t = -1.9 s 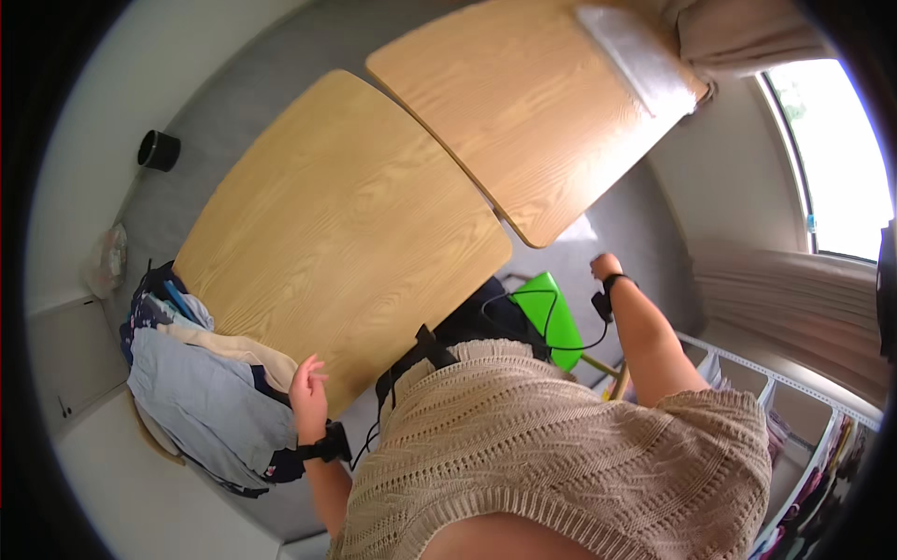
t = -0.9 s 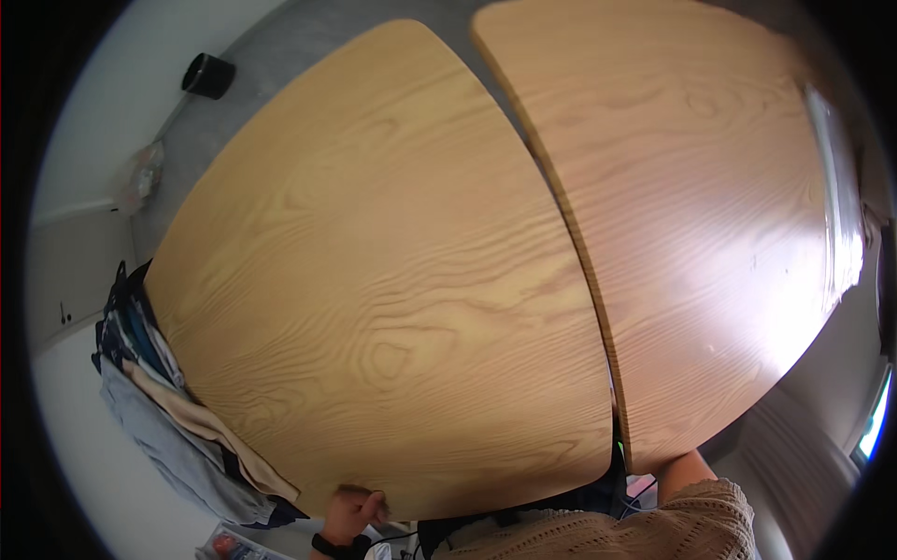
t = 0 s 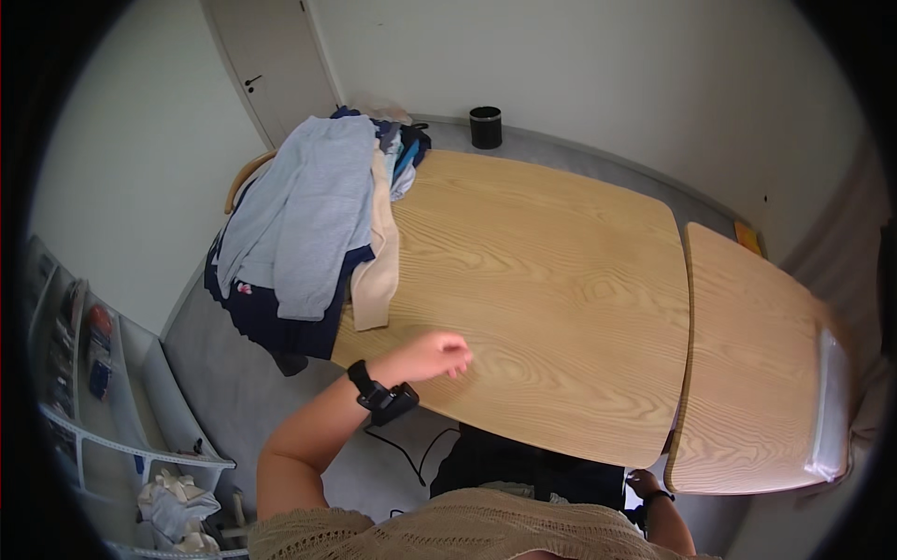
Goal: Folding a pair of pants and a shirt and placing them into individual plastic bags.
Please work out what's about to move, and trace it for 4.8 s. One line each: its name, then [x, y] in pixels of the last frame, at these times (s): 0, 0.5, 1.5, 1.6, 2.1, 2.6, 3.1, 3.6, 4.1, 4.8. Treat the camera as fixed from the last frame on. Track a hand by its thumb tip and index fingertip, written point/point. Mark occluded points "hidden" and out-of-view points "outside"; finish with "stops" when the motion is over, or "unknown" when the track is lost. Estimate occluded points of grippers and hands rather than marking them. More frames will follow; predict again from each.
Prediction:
gray sweatpants with cartoon prints: [311, 210] [308, 203] [700, 338] [694, 333] [688, 336] [715, 346] [694, 408] [694, 382] [711, 394] [690, 425]
left hand: [464, 349]/[459, 361] [306, 243]/[285, 234] [720, 390]/[714, 378] [694, 347]/[689, 327] [662, 244]/[658, 250] [759, 265]/[753, 266] [734, 342]/[724, 324] [745, 325]/[741, 292] [718, 412]/[759, 354] [714, 429]/[775, 360]
right hand: [631, 478]/[630, 476] [737, 514]/[733, 516] [738, 430]/[729, 410] [720, 437]/[719, 416] [701, 451]/[716, 424] [694, 453]/[698, 435] [751, 423]/[748, 393] [757, 368]/[745, 368] [741, 381]/[726, 375] [726, 451]/[741, 394]

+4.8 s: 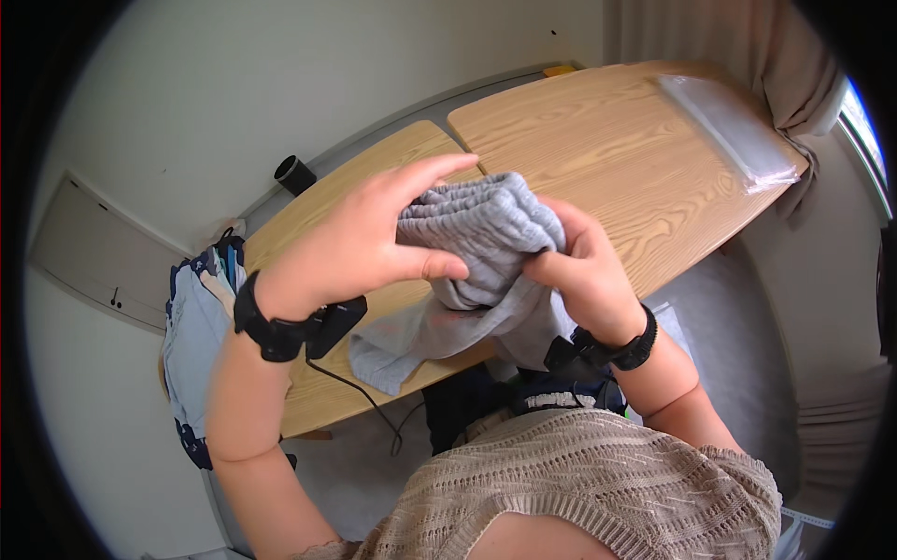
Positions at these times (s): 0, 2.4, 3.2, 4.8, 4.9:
gray sweatpants with cartoon prints: [474, 273] [512, 219] [516, 257] [464, 275] [465, 274]
left hand: [458, 263]/[470, 156] [301, 185]/[299, 189] [379, 309]/[376, 322] [387, 317]/[382, 328] [389, 317]/[383, 328]
right hand: [525, 264]/[494, 207] [681, 199]/[680, 196] [669, 200]/[665, 204] [397, 339]/[405, 302] [401, 336]/[410, 304]

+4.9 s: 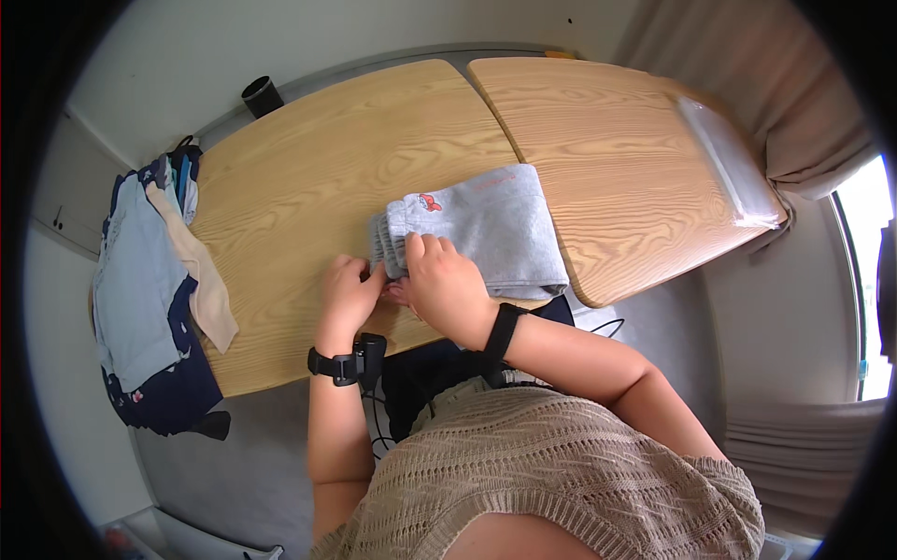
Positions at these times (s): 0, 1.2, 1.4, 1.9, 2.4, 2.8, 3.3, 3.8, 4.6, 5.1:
gray sweatpants with cartoon prints: [481, 231] [410, 256] [411, 257] [412, 255] [411, 257] [414, 262] [415, 264] [420, 264] [438, 248] [432, 248]
left hand: [380, 264]/[367, 275] [403, 334]/[395, 310] [398, 317]/[389, 300] [386, 317]/[388, 293] [394, 334]/[392, 316] [377, 333]/[371, 324] [374, 303]/[364, 314] [407, 338]/[402, 306] [432, 330]/[417, 294] [445, 326]/[427, 287]
right hand: [399, 288]/[419, 252] [452, 313]/[443, 296] [436, 286]/[440, 281] [437, 291]/[449, 290] [451, 317]/[444, 296] [470, 299]/[469, 288] [461, 269]/[473, 265] [466, 268]/[475, 262] [594, 195]/[596, 188] [575, 179]/[581, 184]

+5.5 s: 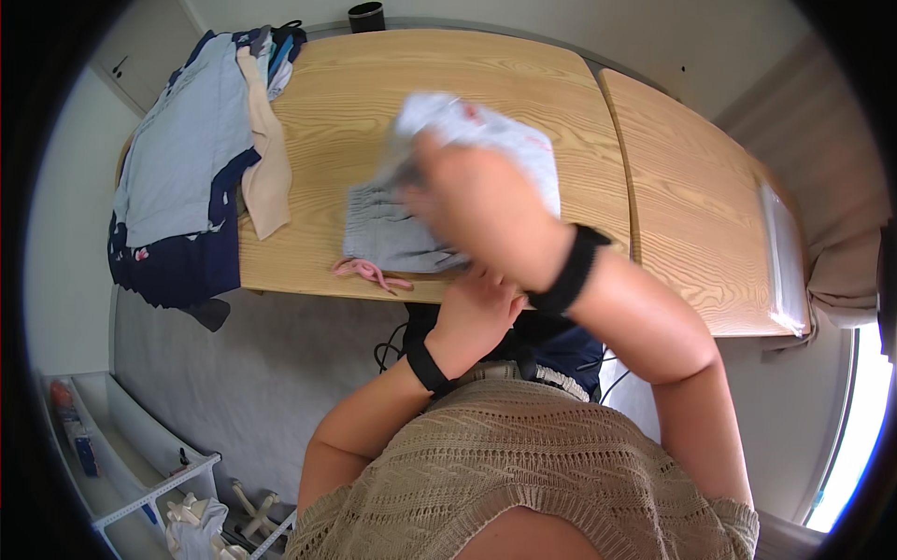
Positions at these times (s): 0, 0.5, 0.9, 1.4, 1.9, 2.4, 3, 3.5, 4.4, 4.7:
gray sweatpants with cartoon prints: [455, 182] [454, 209] [456, 210] [456, 215] [440, 217] [508, 225] [531, 220] [532, 223] [517, 223] [527, 223]
stack of clear plastic bags: [782, 256] [782, 256] [782, 256] [782, 256] [782, 256] [782, 256] [782, 256] [798, 264] [780, 233] [759, 208]
left hand: [521, 301]/[519, 263] [518, 304]/[517, 265] [510, 304]/[515, 266] [384, 201]/[364, 199] [353, 216]/[348, 225] [419, 229]/[404, 228] [450, 237]/[465, 193] [455, 240]/[467, 188] [451, 243]/[455, 191] [457, 239]/[457, 189]
right hand: [427, 209]/[437, 178] [549, 278]/[554, 223] [535, 265]/[536, 208] [545, 267]/[516, 221] [535, 266]/[524, 224] [593, 271]/[576, 230] [567, 284]/[567, 240] [770, 282]/[782, 275] [755, 261]/[753, 252] [723, 241]/[722, 239]

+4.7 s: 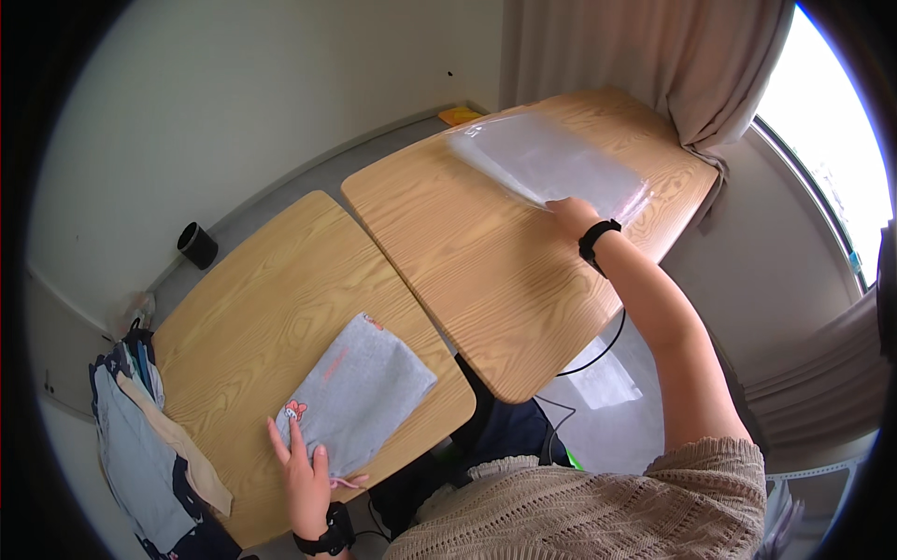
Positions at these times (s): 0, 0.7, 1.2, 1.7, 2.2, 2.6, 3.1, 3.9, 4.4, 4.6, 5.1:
gray sweatpants with cartoon prints: [357, 396] [358, 396] [352, 401] [252, 483] [233, 506] [251, 526] [314, 487] [599, 305] [546, 337] [477, 374] [433, 427]
stack of clear plastic bags: [549, 165] [506, 217] stops
single clear plastic bag: hidden [537, 172] [438, 252] [354, 334] [323, 345] [293, 359] [293, 359] [339, 343] [339, 342] [328, 351] [326, 340]
left hand: [318, 452]/[291, 418] [307, 447]/[279, 423] [308, 449]/[297, 432] [229, 531]/[206, 515] [225, 558]/[186, 533] outside/[199, 530] [328, 522]/[266, 468] [379, 460]/[362, 419] [364, 447]/[347, 410] [335, 433]/[332, 392] [338, 431]/[333, 386]
right hand: [556, 216]/[555, 212] [550, 201]/[551, 206] [393, 290]/[395, 285] [330, 386]/[331, 375] [377, 402]/[347, 367] [330, 536]/[225, 449] [353, 505]/[307, 446] [699, 284]/[672, 263] [636, 304]/[612, 299] [533, 313]/[507, 322] [417, 372]/[432, 384]

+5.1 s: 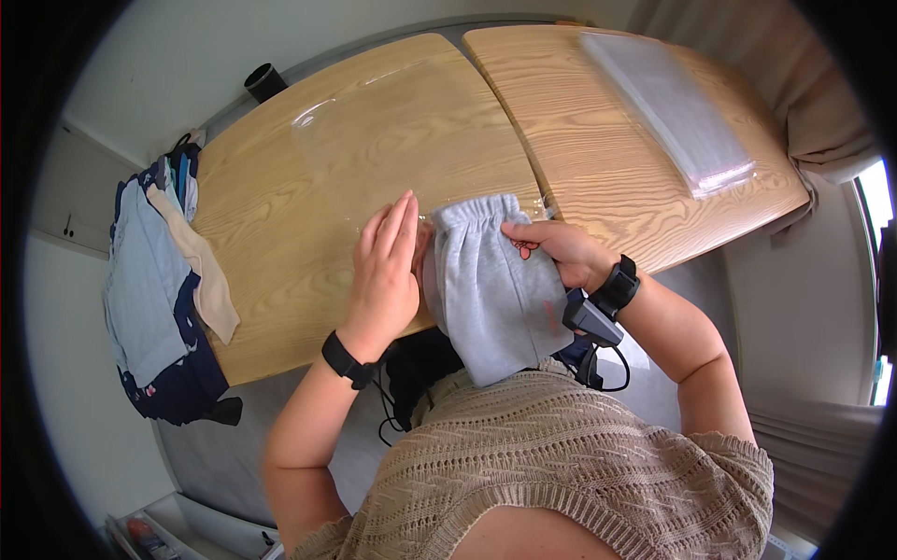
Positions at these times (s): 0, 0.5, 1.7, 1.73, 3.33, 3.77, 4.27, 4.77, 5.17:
gray sweatpants with cartoon prints: [498, 287] [480, 282] [447, 222] [446, 219] [383, 224] [368, 211] [333, 159] [324, 166] [333, 167]
single clear plastic bag: [413, 161] [405, 158] [380, 194] [380, 194] [376, 215] [371, 214] stops
left hand: [394, 260]/[412, 204] [393, 272]/[409, 219] [388, 310]/[382, 324] [389, 310]/[384, 325] [363, 335]/[352, 358] [457, 352]/[446, 309] [457, 368]/[456, 319] [451, 352]/[448, 320] [452, 352]/[451, 319]
right hand: [502, 223]/[515, 240] [471, 222]/[483, 235] [478, 203]/[473, 179] [478, 201]/[473, 177] [397, 269]/[385, 280] [387, 218]/[372, 231] [346, 164]/[337, 176] [353, 155]/[356, 142] [343, 165]/[356, 119]

